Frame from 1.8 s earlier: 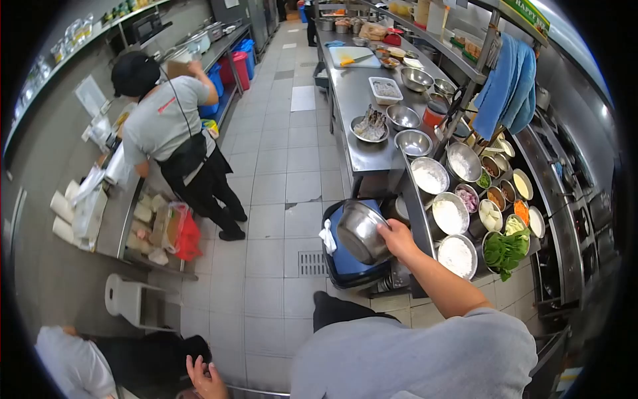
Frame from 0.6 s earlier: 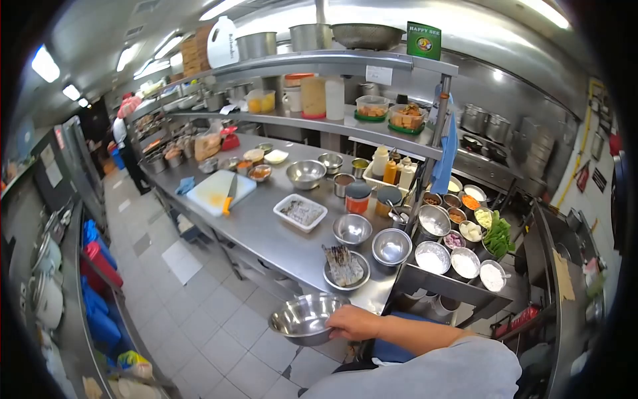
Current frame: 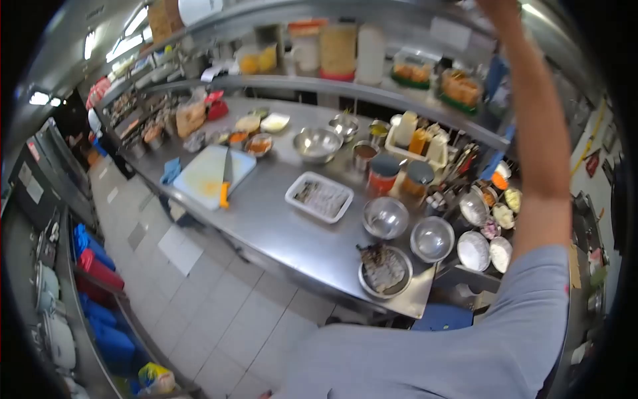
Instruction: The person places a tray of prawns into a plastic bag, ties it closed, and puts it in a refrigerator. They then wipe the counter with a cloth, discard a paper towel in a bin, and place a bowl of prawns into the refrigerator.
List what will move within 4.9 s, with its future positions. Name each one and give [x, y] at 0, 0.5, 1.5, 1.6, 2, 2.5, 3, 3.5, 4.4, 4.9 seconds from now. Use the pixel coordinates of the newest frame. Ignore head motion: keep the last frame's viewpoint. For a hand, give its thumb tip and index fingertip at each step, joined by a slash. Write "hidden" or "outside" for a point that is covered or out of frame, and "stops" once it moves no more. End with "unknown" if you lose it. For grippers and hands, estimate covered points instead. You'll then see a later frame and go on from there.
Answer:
left hand: [276, 376]/[277, 377] [252, 364]/[253, 364] [222, 344]/[223, 345] [217, 335]/[218, 337] [228, 358]/[226, 361] outside outside outside unknown
right hand: outside outside [326, 218]/[325, 222] [312, 224]/[310, 230] [258, 268]/[260, 267] [258, 309]/[259, 305] [199, 309]/[203, 305] [158, 306]/[162, 304] [149, 341]/[154, 336] unknown

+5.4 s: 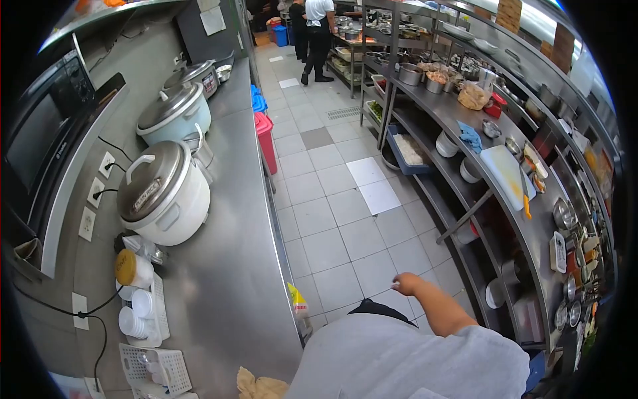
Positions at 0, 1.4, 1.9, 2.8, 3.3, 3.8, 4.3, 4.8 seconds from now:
clear plastic bag: hidden [534, 251] [548, 241] [548, 202] [564, 210] [589, 219] [569, 238] [571, 236]

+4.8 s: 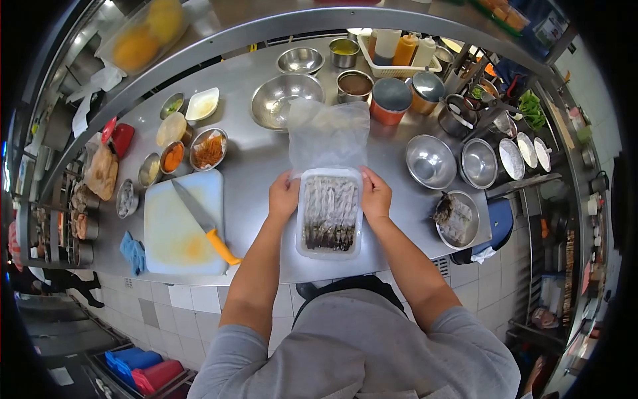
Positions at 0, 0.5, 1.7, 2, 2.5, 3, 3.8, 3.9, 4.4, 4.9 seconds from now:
white tray of prawns: [330, 212] [330, 212] [337, 213] [327, 226] [296, 234] [287, 228] [300, 226] [300, 226] [295, 224] [269, 232]
clear plastic bag: [328, 139] [322, 141] [332, 155] [302, 173] [280, 186] [273, 185] [295, 191] [295, 190] [271, 208] [256, 218]
left hand: [297, 178]/[295, 172] [295, 174]/[296, 176] [308, 205]/[306, 203] [303, 238]/[304, 233] [273, 267]/[284, 249] [276, 256]/[283, 246] [266, 225]/[263, 218] [264, 224]/[263, 220] [277, 269]/[275, 263] [311, 249]/[317, 239]
right hand: [362, 175]/[362, 171] [365, 179]/[364, 179] [353, 240]/[347, 231] [350, 245]/[343, 238] [337, 224]/[333, 219] [320, 213]/[321, 211] [316, 252]/[309, 254] [317, 250]/[309, 246] [319, 250]/[311, 245] [300, 254]/[296, 250]

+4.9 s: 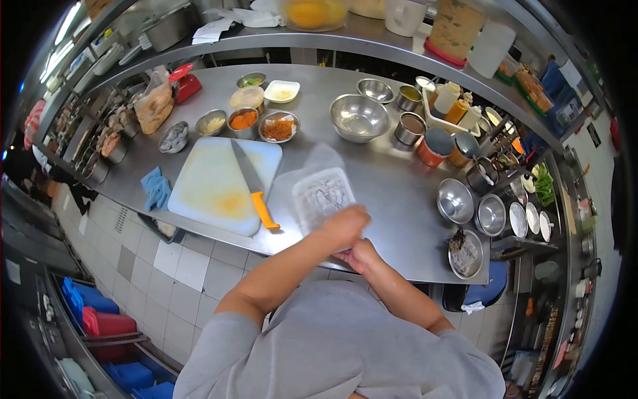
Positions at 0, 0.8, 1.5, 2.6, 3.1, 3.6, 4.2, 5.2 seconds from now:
white tray of prawns: [326, 202] [346, 192] [340, 192] stops
clear plastic bag: [321, 187] [344, 202] [345, 206] [343, 203] [341, 202] [336, 198] stops
left hand: [357, 228]/[364, 221] [315, 244]/[314, 241] [305, 247]/[306, 240] [329, 231]/[327, 229] [324, 240]/[325, 244] [300, 227]/[301, 225] [313, 227]/[299, 212] [313, 233]/[317, 233]
right hand: [343, 232]/[337, 230] [354, 215]/[348, 212] [379, 244]/[377, 239] [353, 231]/[348, 236] [350, 235]/[352, 239] [324, 225]/[321, 229] [325, 249]/[329, 251] [330, 225]/[329, 234]

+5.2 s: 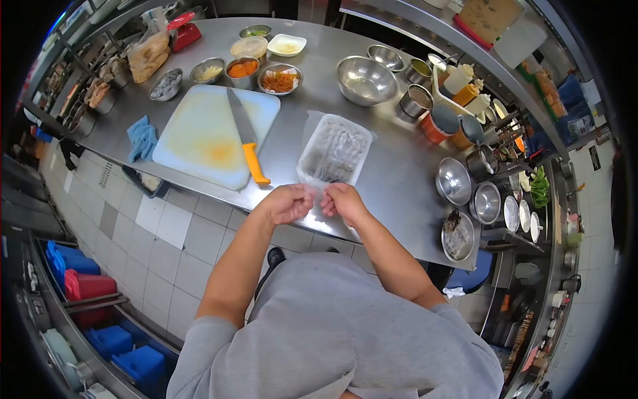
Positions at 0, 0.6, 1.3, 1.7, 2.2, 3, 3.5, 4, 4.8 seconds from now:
clear plastic bag: [334, 158] [325, 155] [320, 156] [318, 156] [317, 157] [329, 155] [333, 157] stops
left hand: [309, 191]/[313, 192] [307, 193]/[313, 188] [288, 189]/[293, 189] [287, 186]/[287, 188] [284, 184]/[283, 183] [307, 182]/[311, 182] [311, 189]/[316, 184] [324, 181]/[320, 187] [317, 176]/[319, 185]
right hand: [328, 184]/[324, 194] [304, 184]/[309, 188] [296, 190]/[289, 183] [296, 190]/[293, 187] [289, 201]/[291, 181] [325, 194]/[324, 194] [320, 195]/[328, 189] [329, 191]/[329, 190] [326, 203]/[327, 200]

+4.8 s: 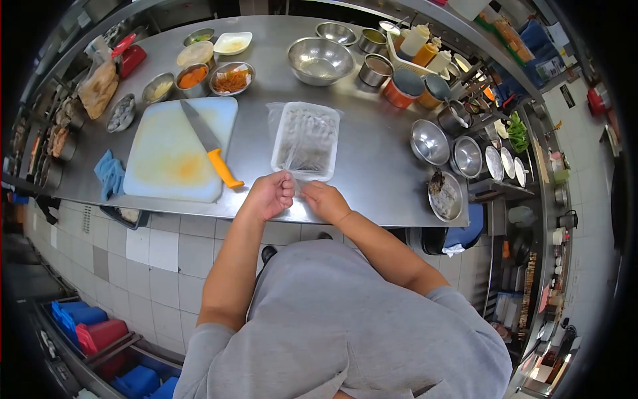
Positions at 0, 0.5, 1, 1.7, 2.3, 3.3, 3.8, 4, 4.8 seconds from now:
clear plastic bag: [304, 146] [307, 146] [306, 145] [305, 154] [306, 154] [300, 151] [289, 155] [286, 157] [291, 159]
left hand: [288, 168]/[292, 177] [292, 170]/[289, 164] [290, 175]/[292, 173] [297, 196]/[304, 198] [305, 171]/[310, 201] [293, 172]/[299, 180] [280, 203]/[285, 198] [278, 204]/[282, 197] [260, 196]/[270, 198]
right hand: [304, 193]/[305, 190] [298, 204]/[302, 202] [306, 185]/[303, 187] [314, 198]/[312, 198] [304, 207]/[303, 207] [306, 204]/[306, 201] [285, 210]/[283, 206] [273, 202]/[270, 199] [273, 201]/[262, 191]

